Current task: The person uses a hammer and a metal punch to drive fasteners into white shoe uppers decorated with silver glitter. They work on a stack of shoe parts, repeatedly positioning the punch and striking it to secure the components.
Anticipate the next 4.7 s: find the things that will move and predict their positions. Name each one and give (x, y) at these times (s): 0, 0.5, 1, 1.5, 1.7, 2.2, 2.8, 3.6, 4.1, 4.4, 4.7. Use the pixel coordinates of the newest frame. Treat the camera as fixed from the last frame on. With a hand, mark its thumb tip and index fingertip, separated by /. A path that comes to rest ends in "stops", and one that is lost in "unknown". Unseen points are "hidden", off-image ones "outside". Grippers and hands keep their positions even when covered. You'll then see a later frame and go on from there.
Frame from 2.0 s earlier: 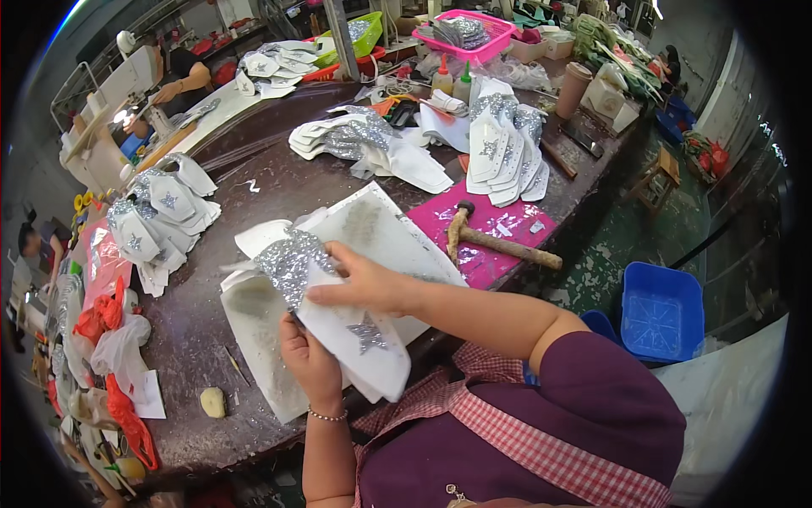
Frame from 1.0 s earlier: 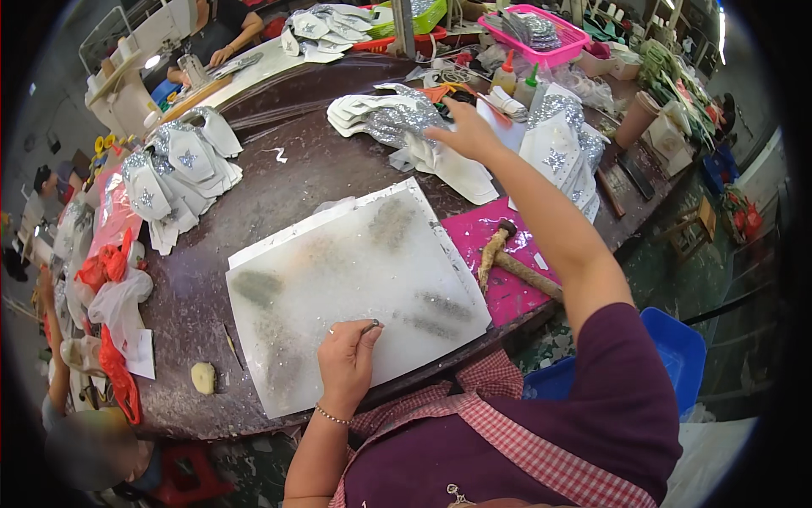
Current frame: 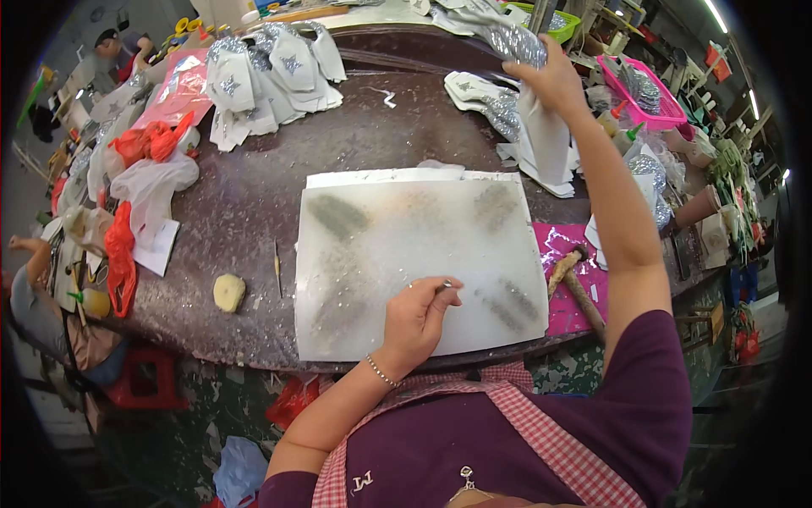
white glitter shoe upper: (533, 89) (378, 215) (353, 228) (349, 242) (345, 243) (334, 242) stops
white glitter shoe upper: (538, 91) (428, 223) (423, 220) (409, 221) stops
white glitter shoe upper: (543, 94) (443, 224) (462, 223) (480, 209) (478, 210) (467, 207) stops
wooden-handled claw hammer: (575, 287) hidden hidden hidden hidden (578, 281) (590, 245) (391, 257) (393, 256) (396, 243) (442, 147)
thick metal punch: (445, 286) (351, 218) (327, 216) (315, 238) (310, 247) (276, 278) (286, 293) (291, 259) (306, 257) (313, 248) (323, 242)
left hand: (450, 288)/(452, 279) (373, 223)/(366, 214) (344, 227)/(331, 209) (339, 248)/(319, 231) (331, 256)/(315, 241) (296, 285)/(296, 275) (298, 296)/(295, 289) (299, 259)/(301, 256) (314, 258)/(313, 258) (324, 257)/(318, 257) (332, 256)/(324, 254)
right hand: (508, 72)/(539, 42) (378, 197)/(402, 147) (406, 178)/(439, 138) (449, 180)/(487, 140) (463, 202)/(490, 155) (592, 282)/(598, 267) (586, 277)/(582, 258) (421, 285)/(409, 251) (423, 284)/(411, 250) (426, 270)/(418, 240) (435, 236)/(412, 173)

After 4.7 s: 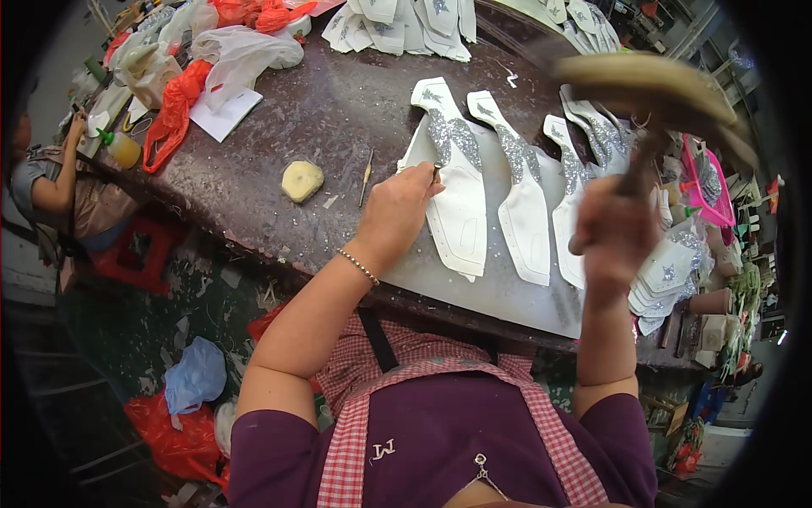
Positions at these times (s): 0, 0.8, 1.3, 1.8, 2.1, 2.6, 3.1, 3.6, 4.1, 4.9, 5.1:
wooden-handled claw hammer: (650, 142) (648, 157) (552, 198) (578, 178) (560, 202) (686, 195) (567, 222) (701, 253) (569, 233) (579, 236) (555, 238)
thick metal punch: (435, 170) (428, 183) (414, 182) (445, 200) (417, 193) (442, 211) (424, 212) (458, 227) (431, 226) (434, 202) (491, 183)
left hand: (439, 187)/(430, 181) (435, 197)/(427, 191) (429, 192)/(421, 189) (446, 211)/(434, 208) (433, 202)/(421, 204) (447, 224)/(439, 219) (438, 220)/(429, 220) (454, 238)/(445, 232) (443, 238)/(434, 234) (453, 212)/(452, 217) (498, 193)/(492, 194)
right hand: (595, 200)/(594, 146) (627, 224)/(617, 180) (561, 243)/(566, 207) (565, 238)/(565, 192) (567, 249)/(571, 215) (648, 248)/(643, 197) (574, 264)/(578, 232) (639, 276)/(629, 230) (576, 276)/(580, 242) (582, 274)/(587, 246) (565, 273)/(572, 245)

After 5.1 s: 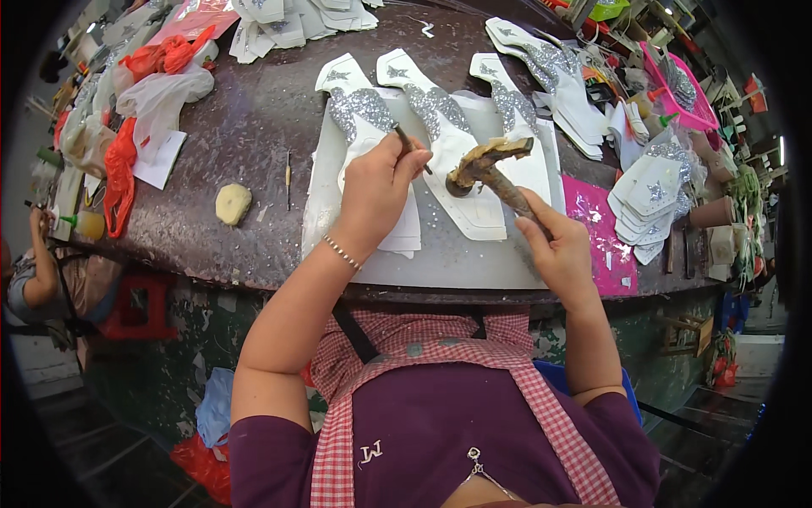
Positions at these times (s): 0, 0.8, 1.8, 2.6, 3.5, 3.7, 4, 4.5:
wooden-handled claw hammer: (502, 185) (695, 141) (641, 139) (569, 183) (574, 186) (570, 184) (681, 167) (579, 195)
thick metal punch: (410, 146) (434, 147) (429, 159) (427, 162) (434, 172) (434, 174) (449, 187) (435, 177)
left hand: (419, 154)/(415, 157) (439, 163)/(429, 159) (440, 174)/(431, 169) (440, 175)/(431, 172) (447, 186)/(437, 182) (449, 188)/(438, 183) (460, 202)/(449, 195) (445, 185)/(434, 187)
right hand: (524, 221)/(525, 189) (678, 182)/(663, 129) (635, 199)/(628, 153) (575, 225)/(578, 191) (579, 229)/(582, 196) (576, 225)/(579, 193) (665, 230)/(658, 175) (587, 241)/(592, 206)

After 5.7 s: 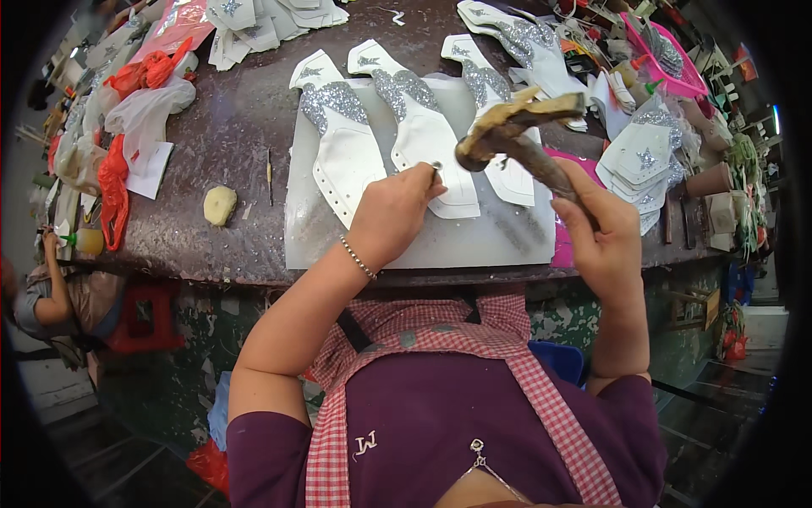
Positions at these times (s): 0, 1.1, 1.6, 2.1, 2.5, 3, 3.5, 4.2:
wooden-handled claw hammer: (533, 157) (551, 163) (531, 158) (536, 161) (682, 116) (583, 141) (582, 155) (625, 104)
thick metal punch: (435, 170) (432, 180) (451, 103) (457, 107) (478, 116) (457, 110) (461, 117) (490, 127)
left hand: (433, 185)/(424, 185) (438, 196)/(429, 194) (465, 115)/(459, 119) (471, 119)/(458, 121) (484, 131)/(470, 125) (469, 116)/(458, 123) (473, 120)/(459, 126) (492, 138)/(481, 134)
right hand: (565, 199)/(565, 156) (576, 211)/(575, 172) (547, 191)/(550, 163) (548, 195)/(550, 167) (653, 156)/(649, 118) (593, 179)/(595, 152) (589, 196)/(590, 170) (616, 165)/(615, 126)

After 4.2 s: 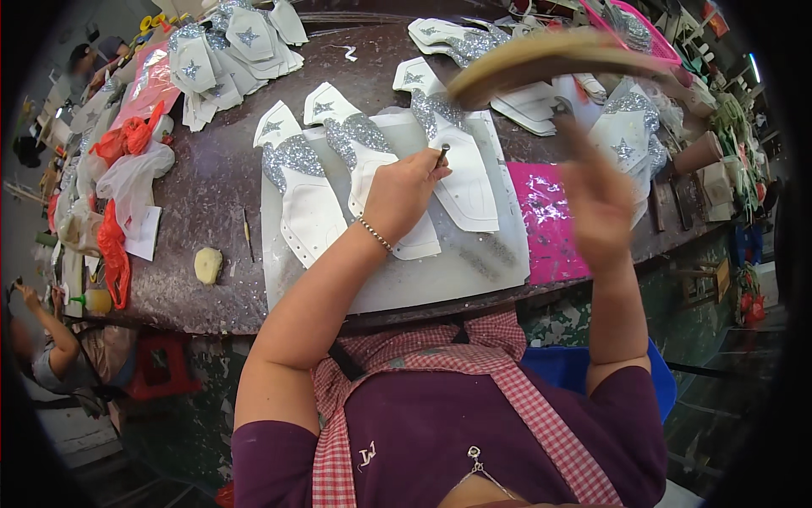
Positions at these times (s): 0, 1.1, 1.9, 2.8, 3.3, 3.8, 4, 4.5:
wooden-handled claw hammer: (567, 108) (534, 151) (545, 178) (557, 176) (680, 151) (567, 174) (567, 183) (697, 191)
thick metal punch: (441, 156) (428, 163) (426, 167) (435, 174) (447, 181) (434, 173) (444, 186) (467, 192)
left hand: (446, 167)/(434, 166) (439, 173)/(430, 173) (442, 177)/(431, 176) (446, 185)/(434, 185) (456, 198)/(445, 191) (453, 187)/(443, 185) (457, 198)/(444, 195) (472, 209)/(459, 204)
right hand: (566, 178)/(560, 135) (558, 198)/(558, 157) (556, 220)/(558, 190) (572, 222)/(574, 187) (670, 202)/(656, 150) (575, 220)/(579, 185) (575, 231)/(576, 200) (662, 227)/(663, 168)

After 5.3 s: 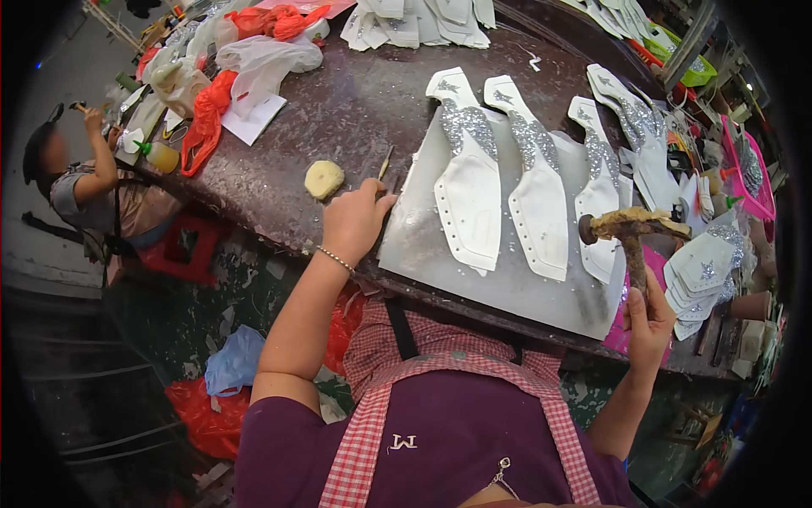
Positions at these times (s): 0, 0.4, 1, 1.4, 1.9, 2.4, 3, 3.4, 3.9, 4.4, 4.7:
wooden-handled claw hammer: (632, 251) (610, 250) (611, 253) (593, 255) (612, 181) (685, 145) (577, 170) (535, 148) (577, 176) (602, 180) (640, 222)
thick metal punch: (379, 192) (385, 193) (396, 196) (396, 196) (396, 196) (396, 196) (396, 196) (396, 196) (396, 196) hidden hidden
thin metal punch: (383, 166) (363, 158) (320, 141) (460, 150) (460, 149) (476, 152) (463, 159) (480, 168) (460, 171) (445, 155) (541, 159)
left hand: (389, 194)/(374, 192) (394, 158)/(386, 155) (344, 143)/(344, 143) (468, 155)/(460, 155) (472, 158)/(459, 156) (481, 166)/(469, 161) (476, 169)/(458, 169) (485, 175)/(469, 173) (471, 180)/(460, 178) (464, 167)/(458, 174) (545, 169)/(534, 167)
right hand: (633, 291)/(641, 263) (615, 289)/(620, 261) (612, 294)/(619, 264) (595, 295)/(601, 267) (608, 238)/(611, 202) (654, 200)/(660, 150) (587, 217)/(591, 188) (569, 203)/(569, 165) (588, 227)/(592, 198) (615, 232)/(625, 196) (635, 264)/(639, 239)

